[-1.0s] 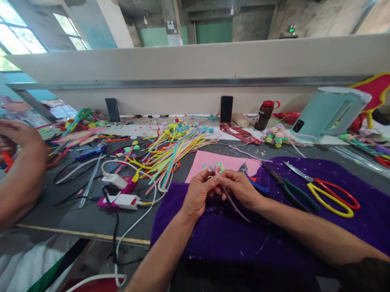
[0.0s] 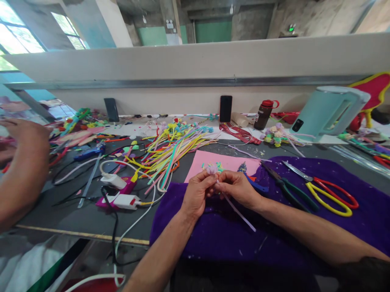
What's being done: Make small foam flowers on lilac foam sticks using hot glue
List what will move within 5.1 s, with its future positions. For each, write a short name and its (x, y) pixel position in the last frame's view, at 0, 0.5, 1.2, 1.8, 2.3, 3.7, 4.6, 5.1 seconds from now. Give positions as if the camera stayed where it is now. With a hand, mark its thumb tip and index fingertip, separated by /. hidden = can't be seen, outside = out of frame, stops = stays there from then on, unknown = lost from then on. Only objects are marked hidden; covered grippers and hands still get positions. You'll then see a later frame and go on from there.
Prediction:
lilac flower on a lilac stem: (218, 181) (217, 182) (217, 181) (215, 183) (241, 219) (224, 230) (226, 219) (227, 220)
left hand: (218, 177)/(219, 176) (215, 173)/(217, 173) (218, 177)/(216, 175) (216, 184)/(215, 186) (240, 222)/(237, 220) (226, 219)/(221, 219) (230, 215)/(226, 212) (232, 219)/(227, 217)
right hand: (216, 185)/(219, 187) (216, 184)/(219, 186) (216, 184)/(218, 189) (218, 190)/(218, 198) (259, 246)/(229, 195) (246, 182)/(240, 182) (232, 223)/(214, 197) (228, 225)/(221, 216)

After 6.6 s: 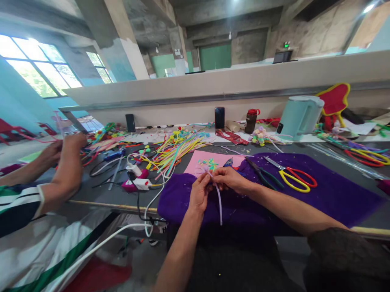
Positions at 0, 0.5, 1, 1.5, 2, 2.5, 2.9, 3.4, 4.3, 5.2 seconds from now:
left hand: (210, 177)/(210, 172) (209, 180)/(209, 178) (208, 180)/(209, 180) (207, 181)/(206, 181) (210, 183)/(207, 183) (202, 179)/(206, 175) (216, 187)/(209, 175) (214, 186)/(209, 176) (210, 181)/(211, 181) (212, 180)/(211, 180)
right hand: (212, 179)/(215, 182) (220, 184)/(221, 186) (220, 184)/(222, 186) (221, 184)/(222, 187) (220, 186)/(222, 188) (221, 190)/(221, 191) (221, 192)/(220, 194) (219, 193)/(220, 194) (219, 186)/(221, 187) (280, 162)/(279, 162)

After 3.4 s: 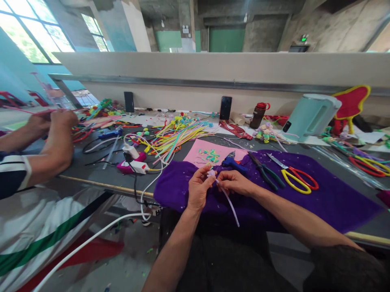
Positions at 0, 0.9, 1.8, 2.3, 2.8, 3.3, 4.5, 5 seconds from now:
blue hot glue gun: (231, 161) (231, 161) (231, 161) (232, 158) (253, 143) (249, 145) (244, 154) (242, 159)
left hand: (215, 177)/(210, 167) (211, 171)/(212, 172) (213, 171)/(212, 171) (213, 173)/(213, 173) stops
right hand: (220, 185)/(220, 186) (221, 178)/(221, 180) (287, 161)/(285, 161) (238, 168)/(236, 159) (256, 151)/(255, 151) (253, 151)/(250, 154) (245, 158)/(242, 160) (264, 162)/(261, 160)

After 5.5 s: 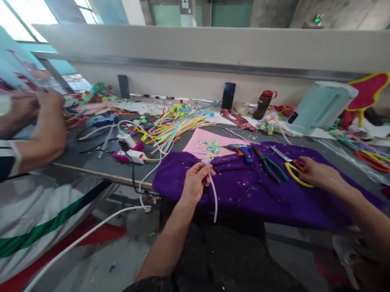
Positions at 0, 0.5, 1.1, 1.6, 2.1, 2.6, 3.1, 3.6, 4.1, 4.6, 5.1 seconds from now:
lilac flower on a lilac stem: (208, 170) (208, 178) (207, 187) (222, 195) (224, 195) (211, 190) (219, 193) (219, 191) (221, 195) (220, 194) (218, 191)
scissors with red and yellow handles: (293, 165) (286, 170) (250, 193) (240, 185) (238, 183) (250, 213) (240, 204) (237, 201) (239, 205) (235, 214) (231, 209)
left hand: (210, 166)/(211, 167) (210, 176)/(207, 176) (210, 185)/(210, 184) (225, 197)/(225, 202) (226, 196)/(223, 201) (216, 193)/(217, 192) (223, 193)/(224, 196) (223, 194)/(223, 195) (223, 193)/(222, 193) (222, 191)/(222, 193) (219, 188)/(219, 189)

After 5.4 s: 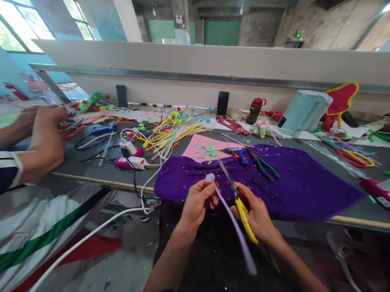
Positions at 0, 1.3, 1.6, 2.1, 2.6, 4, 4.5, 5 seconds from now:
lilac flower on a lilac stem: (214, 185) (214, 190) (214, 190) (214, 190) (215, 191) (215, 191) (216, 193) (212, 189)
scissors with red and yellow handles: (237, 199) (231, 203) stops
right hand: (233, 208)/(233, 186) (228, 213)/(229, 191) (227, 214)/(228, 191) (227, 214)/(228, 192) (229, 213)/(227, 191) (231, 214)/(227, 190) (231, 214)/(227, 190) (232, 212)/(231, 190)

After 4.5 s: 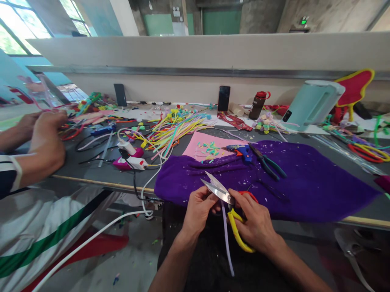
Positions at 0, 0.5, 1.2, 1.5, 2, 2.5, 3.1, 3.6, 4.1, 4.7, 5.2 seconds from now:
lilac flower on a lilac stem: (218, 194) (214, 190) (217, 195) (218, 195) (217, 194) (213, 190) (212, 188) (223, 200) (221, 198) stops
scissors with red and yellow handles: (233, 205) (235, 204) (234, 208) (235, 208) (235, 208) (242, 186) (231, 188) (240, 182) (240, 181) (241, 214) (240, 214)
left hand: (220, 194)/(220, 197) (218, 191)/(219, 193) (218, 194)/(219, 198) (220, 196)/(220, 198) (219, 195)/(220, 196) (217, 192)/(221, 188) (216, 190)/(217, 186) (227, 205)/(226, 204) (224, 203)/(225, 203) (220, 202)/(221, 205) (220, 201)/(220, 207)
right hand: (234, 215)/(230, 191) (236, 214)/(235, 191) (233, 220)/(232, 194) (232, 220)/(232, 195) (233, 220)/(232, 194) (229, 202)/(233, 178) (220, 200)/(224, 178) (231, 195)/(229, 172) (232, 195)/(230, 175) (238, 229)/(235, 199) (235, 227)/(233, 199)

